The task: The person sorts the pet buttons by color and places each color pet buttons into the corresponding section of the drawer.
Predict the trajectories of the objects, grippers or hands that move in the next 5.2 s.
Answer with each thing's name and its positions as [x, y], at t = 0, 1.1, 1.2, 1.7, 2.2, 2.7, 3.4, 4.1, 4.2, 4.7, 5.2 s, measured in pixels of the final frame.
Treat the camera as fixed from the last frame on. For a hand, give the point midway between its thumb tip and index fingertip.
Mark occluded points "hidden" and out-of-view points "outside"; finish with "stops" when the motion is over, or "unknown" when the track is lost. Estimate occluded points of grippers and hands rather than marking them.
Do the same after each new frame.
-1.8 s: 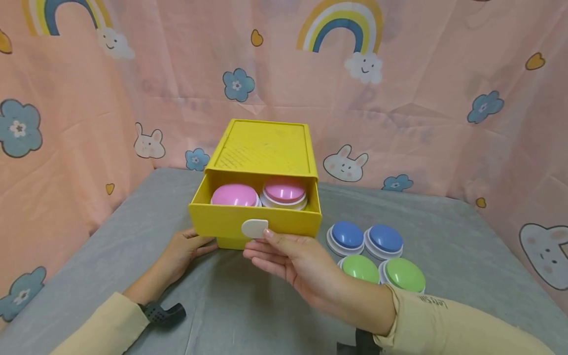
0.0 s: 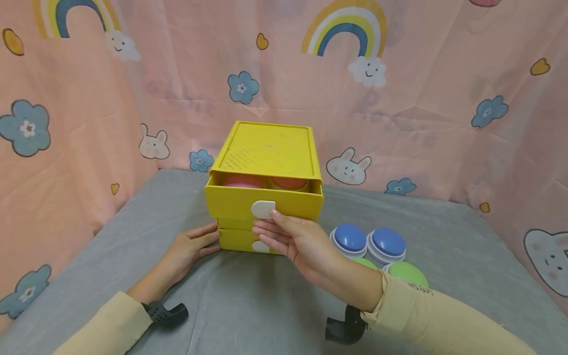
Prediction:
yellow drawer with white handle: [264, 201] [264, 197] [264, 196] [265, 193] stops
right hand: [274, 213] [276, 206] [276, 205] [276, 202] [277, 200] [277, 198] [277, 199] [280, 201] [282, 203] [287, 216] [289, 222]

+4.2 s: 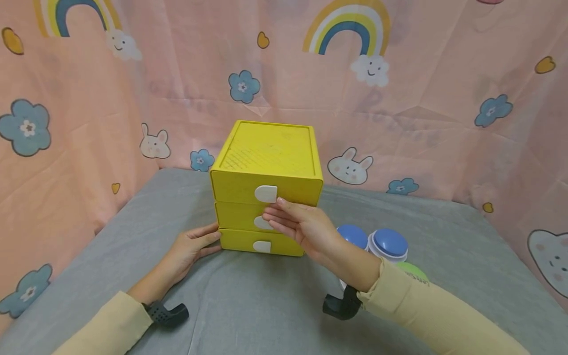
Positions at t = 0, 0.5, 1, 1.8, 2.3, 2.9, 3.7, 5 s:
left hand: [230, 227] [230, 227] [229, 227] [219, 170] [223, 162] stops
right hand: [283, 203] [288, 216] [290, 222] [289, 225] [288, 231] [287, 235] [280, 229] [275, 225]

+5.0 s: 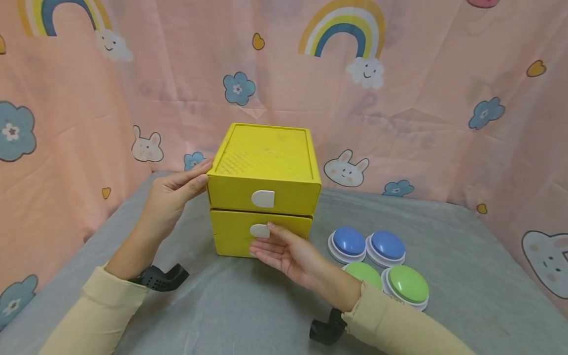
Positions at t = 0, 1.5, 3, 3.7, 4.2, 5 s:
yellow drawer with white handle: [261, 227] [257, 255] [255, 265] stops
right hand: [272, 229] [266, 290] [265, 315] [321, 289] [361, 217] [362, 228]

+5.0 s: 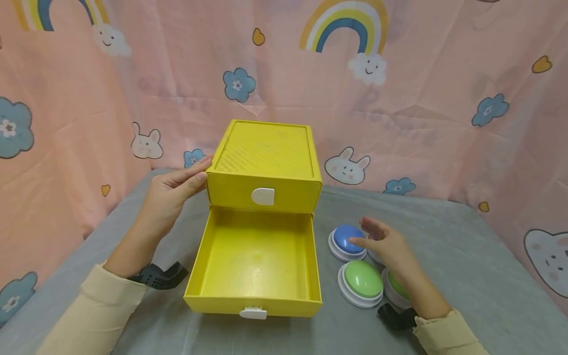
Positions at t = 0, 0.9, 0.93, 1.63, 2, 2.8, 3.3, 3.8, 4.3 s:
blue pet button: [348, 242] [348, 241] [348, 241] [346, 237] [345, 232] [332, 238] [288, 248] [254, 255] [238, 267]
right hand: [363, 226] [354, 239] [354, 239] [353, 233] [352, 227] [339, 232] [296, 241] [262, 250] [245, 261]

